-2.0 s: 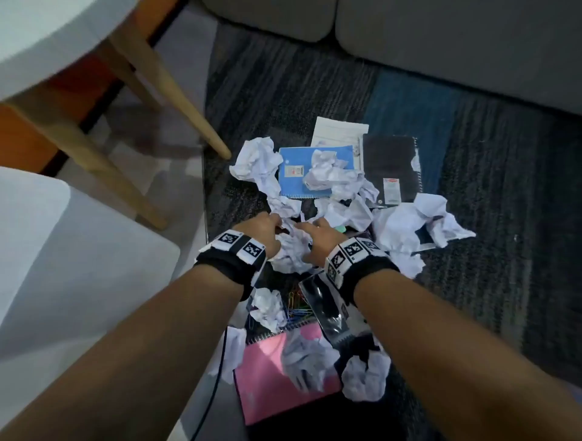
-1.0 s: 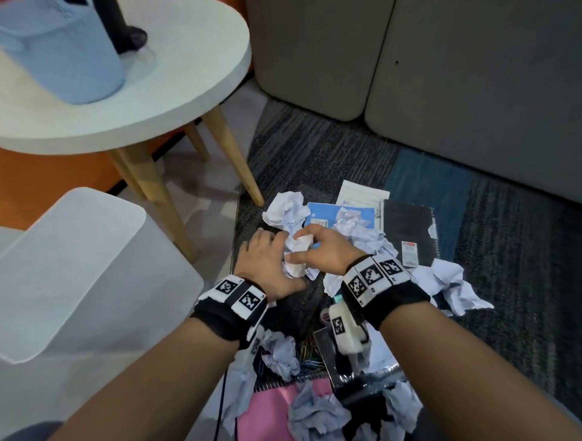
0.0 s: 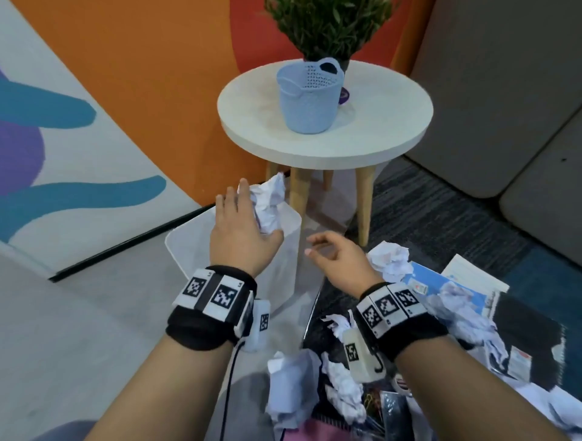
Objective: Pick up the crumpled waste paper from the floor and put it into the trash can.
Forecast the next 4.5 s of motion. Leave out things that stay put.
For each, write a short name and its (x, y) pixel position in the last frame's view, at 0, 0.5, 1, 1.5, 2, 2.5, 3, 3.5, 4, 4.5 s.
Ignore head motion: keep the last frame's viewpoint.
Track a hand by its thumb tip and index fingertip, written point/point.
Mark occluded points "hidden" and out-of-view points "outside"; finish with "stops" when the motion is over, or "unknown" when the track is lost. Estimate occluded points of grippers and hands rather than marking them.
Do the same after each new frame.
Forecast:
white plastic trash can: (227, 255) (243, 243) (284, 248) (283, 254) stops
crumpled white paper: outside outside outside outside outside (422, 396) (416, 276) (350, 201) (301, 271) (301, 271)
left hand: (277, 229)/(243, 181) (270, 259)/(269, 261) (323, 267)/(323, 267) (409, 290)/(423, 266) (412, 352)/(418, 332) (417, 357)/(422, 338) (399, 299)/(419, 266) (338, 221)/(352, 193) (338, 249)/(341, 209) (354, 318)/(360, 301)
right hand: (307, 248)/(307, 239) (297, 242)/(293, 237) (345, 251)/(341, 241) (412, 283)/(410, 272) (424, 401)/(433, 384) (422, 388)/(424, 369) (414, 273)/(435, 271) (379, 206)/(368, 216) (355, 234)/(355, 232) (371, 299)/(369, 296)

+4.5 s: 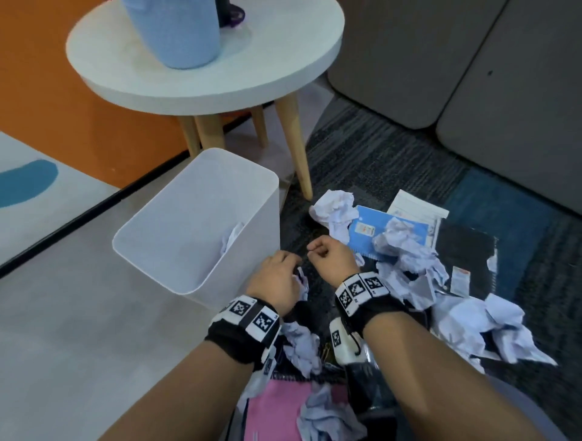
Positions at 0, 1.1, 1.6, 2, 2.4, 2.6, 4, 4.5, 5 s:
white plastic trash can: (205, 225) (205, 225) (205, 225) (205, 225) (208, 226) (217, 225) stops
small crumpled white paper: (301, 284) (303, 267) (290, 181) hidden hidden hidden (232, 239) (232, 239) hidden
crumpled white paper: (302, 347) (302, 347) (302, 347) (302, 347) (302, 347) (302, 347) (344, 257) (298, 167) (225, 227)
left hand: (293, 277)/(300, 258) (313, 279)/(298, 250) (293, 197)/(278, 176) (244, 228)/(213, 181) (243, 245)/(248, 240) (250, 240)/(251, 227) (357, 291)/(328, 232) (300, 208)/(299, 194) (235, 240)/(225, 217)
right hand: (311, 253)/(309, 250) (292, 244)/(306, 261) (312, 197)/(310, 199) (258, 224)/(249, 201) (262, 217)/(259, 209) (273, 218)/(266, 198) (353, 252)/(364, 256) (310, 177)/(316, 182) (260, 217)/(248, 217)

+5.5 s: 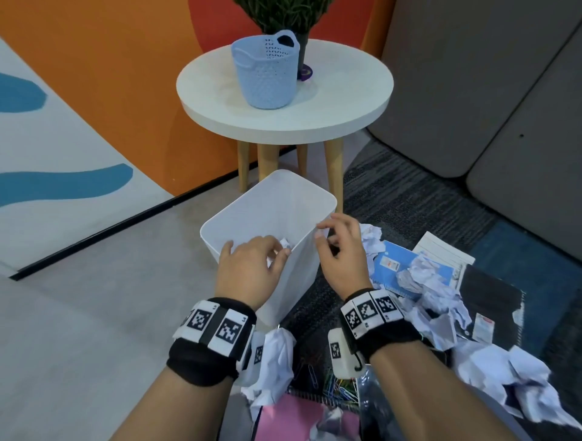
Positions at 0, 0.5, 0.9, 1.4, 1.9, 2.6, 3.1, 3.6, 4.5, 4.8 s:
crumpled white paper sheet: (271, 371) (271, 371) (282, 367) (358, 294) (381, 223) (281, 214) (271, 253) stops
crumpled white paper: (431, 326) (431, 326) (431, 326) (431, 326) (431, 326) (431, 326) (431, 326) (431, 326) (402, 226) (381, 199)
left hand: (288, 246)/(281, 260) (307, 302)/(325, 296) (286, 323)/(305, 312) (363, 330)/(337, 275) (362, 236)/(356, 212) (267, 229)/(266, 205) (350, 243)/(359, 227) (390, 293)/(399, 282) (381, 253)/(350, 204) (374, 219)/(361, 192)
right hand: (317, 234)/(316, 228) (297, 347)/(305, 332) (290, 355)/(294, 340) (366, 301)/(372, 289) (392, 228)/(405, 212) (302, 222)/(308, 198) (345, 236)/(342, 224) (434, 322)/(434, 295) (413, 237)/(406, 235) (397, 210)/(375, 206)

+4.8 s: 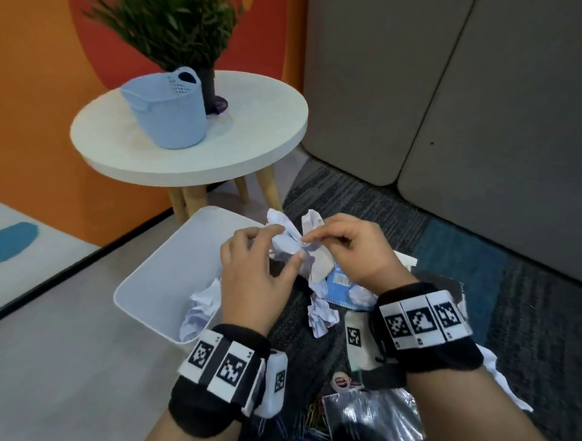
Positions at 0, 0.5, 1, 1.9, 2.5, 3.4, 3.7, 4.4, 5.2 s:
crumpled white paper: (297, 240) (210, 239) (182, 291) stops
crumpled white paper: hidden hidden hidden (385, 319) (311, 260) (219, 243) (206, 246) stops
small crumpled white paper: (321, 315) (321, 315) (321, 315) (321, 315) (321, 315) (321, 315) (321, 315) (318, 316) (307, 271)
left hand: (303, 254)/(286, 228) (203, 253)/(186, 243) (299, 293)/(296, 275) (322, 329)/(323, 316) (333, 297)/(298, 251) (227, 268)/(197, 233) (297, 288)/(297, 266) (293, 335)/(296, 323) (312, 294)/(283, 248)
right hand: (326, 239)/(303, 240) (281, 224)/(266, 218) (319, 258)/(309, 256) (400, 323)/(395, 310) (320, 244)/(322, 263) (293, 230)/(293, 244) (315, 256)/(316, 264) (325, 343)/(314, 316) (312, 286)/(321, 277)

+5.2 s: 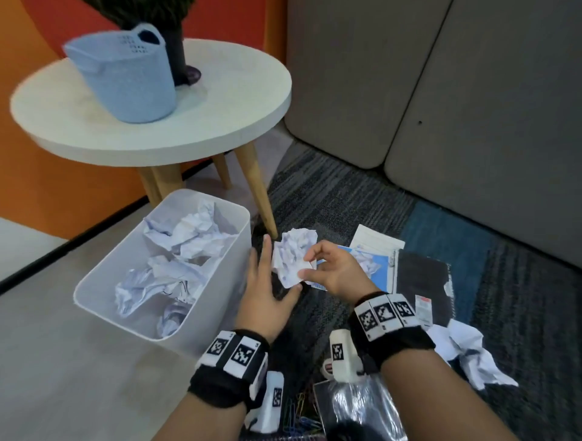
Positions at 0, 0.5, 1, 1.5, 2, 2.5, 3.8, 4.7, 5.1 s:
small crumpled white paper: (294, 258) (218, 210) (190, 229) hidden hidden hidden hidden hidden hidden
crumpled white paper: (442, 342) (442, 342) (442, 342) (432, 345) (423, 347) (412, 302) (182, 220) (179, 259) (179, 259)
crumpled white paper: (477, 355) (477, 355) (477, 355) (477, 355) (477, 355) (477, 355) (477, 355) (477, 355) (468, 346)
left hand: (299, 282)/(266, 234) (227, 241)/(225, 193) (251, 247)/(249, 222) (357, 311)/(363, 301) (394, 346)/(400, 337) (381, 337)/(356, 290) (192, 261)/(183, 230) (340, 279)/(333, 260) (388, 327)/(388, 316)
right hand: (299, 274)/(308, 263) (264, 229)/(266, 229) (281, 245)/(277, 244) (408, 289)/(404, 288) (423, 381)/(415, 337) (403, 285)/(414, 282) (287, 268)/(285, 266) (370, 292)/(367, 292) (457, 336)/(450, 333)

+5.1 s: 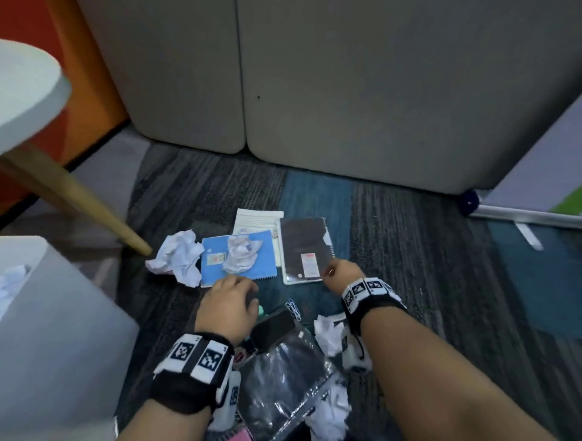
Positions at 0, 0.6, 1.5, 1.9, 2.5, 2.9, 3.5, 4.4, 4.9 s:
crumpled white paper: (345, 282) (333, 274) (138, 274) (0, 262) outside outside outside stops
small crumpled white paper: (329, 334) (329, 334) (329, 334) (329, 334) (329, 334) (329, 334) (329, 334) (325, 335) (260, 290)
left hand: (257, 297)/(257, 286) (257, 323)/(257, 316) (152, 305)/(130, 272) (27, 272)/outside outside outside (147, 271)/(143, 252) (254, 339)/(253, 329) (269, 311)/(247, 261)
right hand: (326, 276)/(322, 276) (334, 289)/(334, 285) (157, 294)/(144, 303) (46, 260)/(13, 255) outside (23, 312)/outside (189, 243)/(179, 242) (334, 353)/(322, 322) (267, 301)/(254, 280)

